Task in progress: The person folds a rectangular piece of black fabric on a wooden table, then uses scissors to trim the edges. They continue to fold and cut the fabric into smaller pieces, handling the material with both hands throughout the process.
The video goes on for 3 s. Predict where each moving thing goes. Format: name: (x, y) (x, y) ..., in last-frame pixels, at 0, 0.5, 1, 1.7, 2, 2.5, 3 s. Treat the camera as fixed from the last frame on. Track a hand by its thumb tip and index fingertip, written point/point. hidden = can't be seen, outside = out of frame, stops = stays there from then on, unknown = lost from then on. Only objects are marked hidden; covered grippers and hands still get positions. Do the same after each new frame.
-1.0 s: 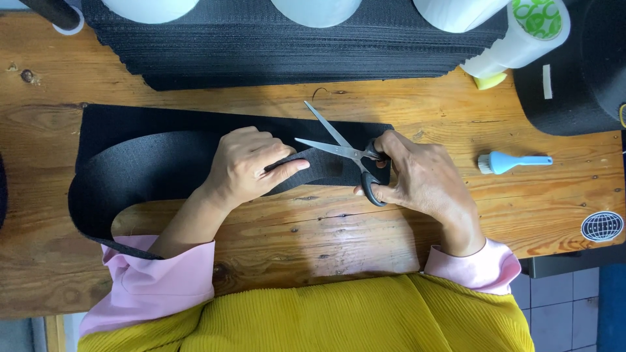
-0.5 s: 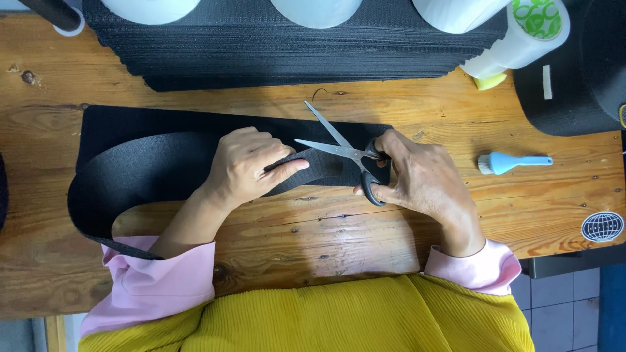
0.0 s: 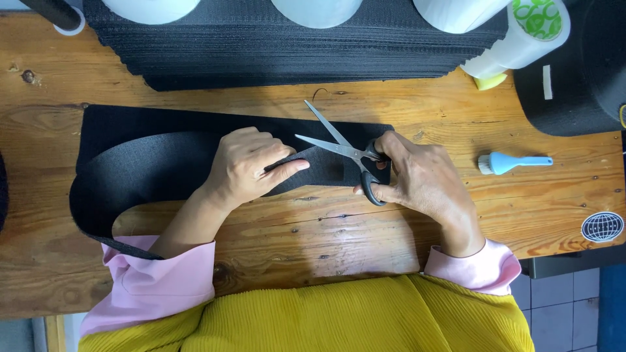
black-handled scissors: (354, 154) (355, 154) (355, 155) (357, 158) (357, 158) (374, 135) (396, 118)
long curved black fabric strip: (147, 164) (147, 164) (147, 164) (143, 163) (136, 160) (136, 162) (129, 167)
left hand: (304, 161)/(291, 157) (304, 162)/(291, 158) (304, 161)/(291, 157) (302, 160)/(288, 158) (301, 161)/(287, 157) (301, 159)/(282, 152) (289, 135)/(273, 135)
right hand: (363, 189)/(381, 157) (364, 190)/(380, 159) (364, 190)/(381, 161) (366, 194)/(385, 162) (372, 194)/(387, 162) (388, 166)/(397, 142) (416, 143)/(426, 120)

